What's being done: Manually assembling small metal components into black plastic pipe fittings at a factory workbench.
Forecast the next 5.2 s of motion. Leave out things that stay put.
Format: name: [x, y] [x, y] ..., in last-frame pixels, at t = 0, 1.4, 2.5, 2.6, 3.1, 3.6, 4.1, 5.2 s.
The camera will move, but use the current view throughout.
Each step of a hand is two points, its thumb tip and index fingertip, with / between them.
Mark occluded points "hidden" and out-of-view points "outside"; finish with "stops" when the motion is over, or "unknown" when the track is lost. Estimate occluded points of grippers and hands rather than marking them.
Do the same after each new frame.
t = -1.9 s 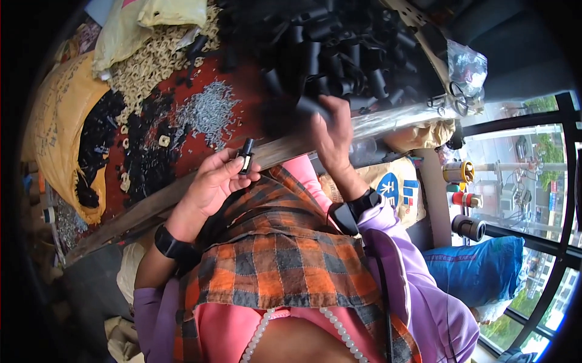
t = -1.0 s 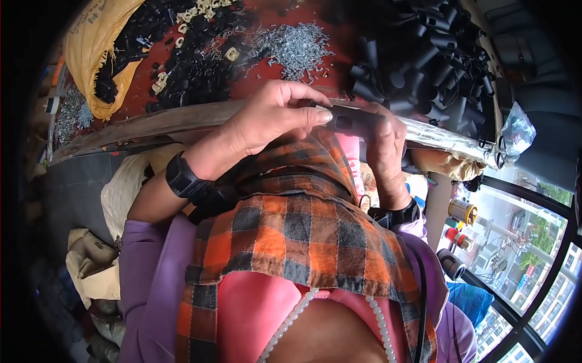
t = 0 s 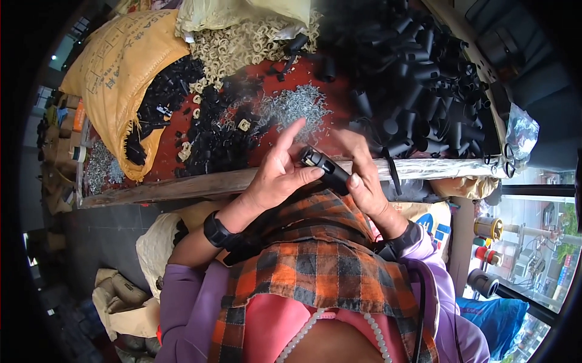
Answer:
black plastic tube with strap: [329, 172] [315, 174] [316, 171] [314, 171] [298, 146] [301, 156] [294, 168] [284, 146]
left hand: [319, 172]/[305, 122] [305, 171]/[303, 132] [305, 167]/[308, 163] [301, 168]/[301, 166] [293, 151]/[285, 150] [294, 155]/[294, 149] [296, 176]/[303, 129] [287, 154]/[301, 120]
right hand: [348, 181]/[336, 137] [305, 197]/[303, 146] [317, 167]/[306, 159] [311, 168]/[302, 157] [301, 156]/[302, 155] [295, 175]/[299, 146] [303, 191]/[289, 146] [317, 180]/[302, 169]

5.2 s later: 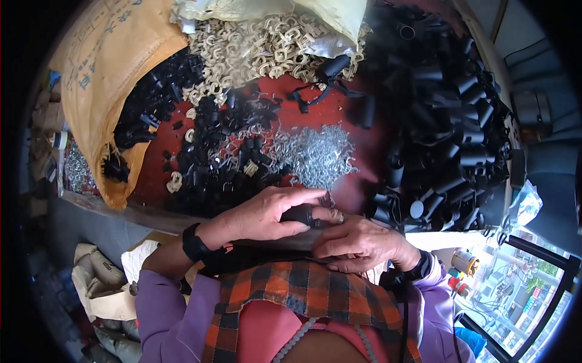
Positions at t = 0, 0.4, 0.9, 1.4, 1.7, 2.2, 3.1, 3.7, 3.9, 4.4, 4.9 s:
black plastic insert with beige clip: hidden hidden hidden hidden hidden hidden [331, 174] [304, 178] [248, 165] [239, 179] [254, 182]
black plastic tube with strap: [300, 215] [308, 205] [321, 229] [327, 224] [329, 227] hidden hidden hidden hidden [289, 181] [300, 176]
left hand: [302, 224]/[324, 187] [314, 218]/[331, 185] [321, 243]/[331, 222] [327, 235]/[335, 219] [329, 238]/[336, 223] [302, 243]/[312, 231] [335, 202]/[338, 184] [293, 181]/[305, 160] [243, 172]/[254, 154] [234, 185]/[250, 168] [249, 185]/[260, 172]
right hand: [332, 265]/[319, 253] [342, 251]/[335, 248] [364, 247]/[344, 245] [369, 239]/[345, 244] [368, 238]/[345, 240] [376, 234]/[349, 237] [402, 213]/[357, 191] [334, 264]/[326, 245] [314, 225]/[306, 207] [302, 201]/[293, 180] [317, 181]/[290, 180]

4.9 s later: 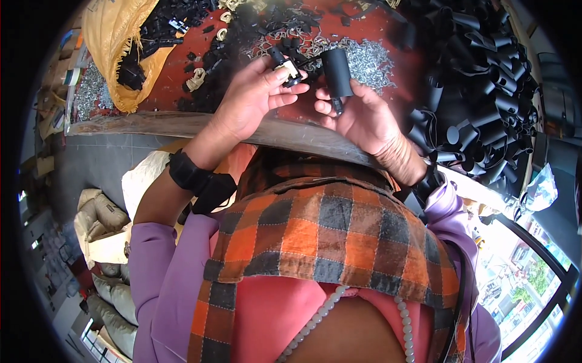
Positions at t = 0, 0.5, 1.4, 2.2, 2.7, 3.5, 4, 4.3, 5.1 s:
black plastic insert with beige clip: [286, 69] [290, 78] [309, 92] [345, 80] [364, 97] [315, 86] [301, 89] [301, 97] [324, 119]
black plastic tube with strap: [336, 74] [318, 88] [324, 102] hidden hidden hidden hidden [384, 86] [369, 125]
left hand: [281, 67]/[293, 63] [281, 79]/[291, 66] [299, 91]/[309, 81] [337, 86]/[346, 83] [361, 104]/[363, 111] [309, 97]/[315, 87] [282, 89]/[292, 84] [290, 92]/[302, 89] unknown
right hand: [355, 79]/[324, 79] [326, 109]/[315, 109] [345, 105]/[334, 99] [353, 101]/[357, 73] [354, 120]/[368, 100] [337, 113]/[346, 87] [334, 115]/[338, 84] [394, 85]/[391, 64] [357, 142]/[362, 108]

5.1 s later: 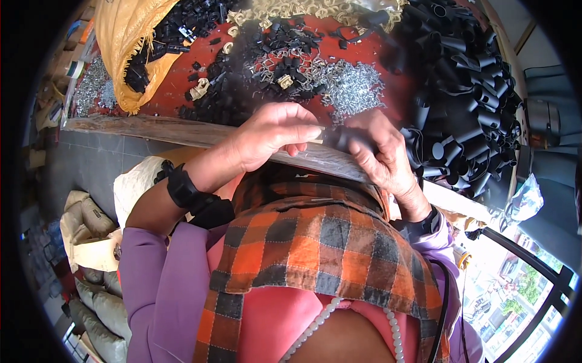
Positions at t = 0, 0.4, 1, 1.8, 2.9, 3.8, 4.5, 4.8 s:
black plastic insert with beige clip: [312, 134] [323, 145] hidden hidden hidden hidden hidden hidden
black plastic tube with strap: [355, 141] [353, 150] [351, 148] [308, 159] [167, 174] hidden hidden hidden

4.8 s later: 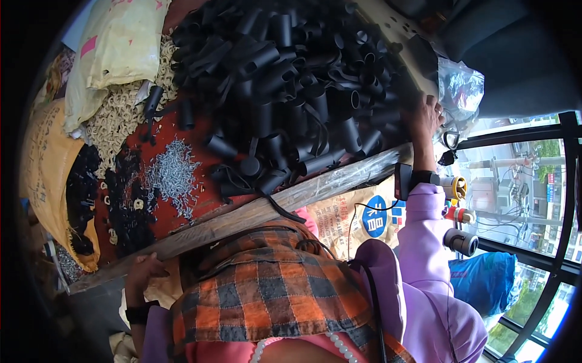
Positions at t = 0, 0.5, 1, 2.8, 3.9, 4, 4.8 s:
left hand: [153, 254]/[160, 267] [152, 253]/[159, 266] [150, 253]/[157, 267] [81, 172]/[75, 170] [94, 205]/[84, 195] [92, 207]/[84, 199] [168, 280]/[160, 279]

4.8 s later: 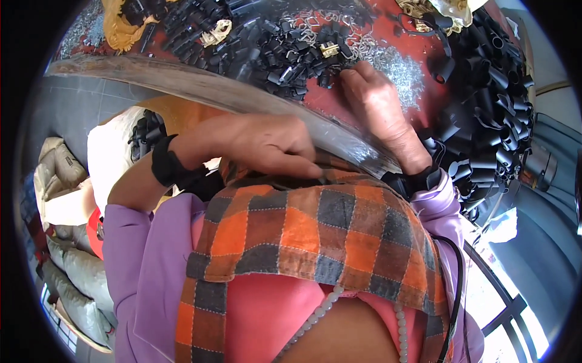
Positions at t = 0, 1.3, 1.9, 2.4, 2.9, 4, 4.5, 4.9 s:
black plastic insert: hidden [340, 76] [384, 67] [391, 67] [360, 81] [377, 77] [338, 42] [340, 32]
left hand: [313, 178]/[281, 160] [351, 97]/[351, 73] [382, 80]/[379, 65] [390, 92]/[394, 78] [361, 86]/[370, 85] [372, 84]/[378, 85] [322, 42]/[336, 47] [324, 33]/[340, 35]
right hand: [349, 86]/[346, 79] [357, 83]/[351, 83] [389, 83]/[380, 90] [398, 87]/[389, 91] [392, 92]/[391, 93] [380, 97]/[383, 90] [361, 60]/[360, 53] [373, 47]/[370, 49]

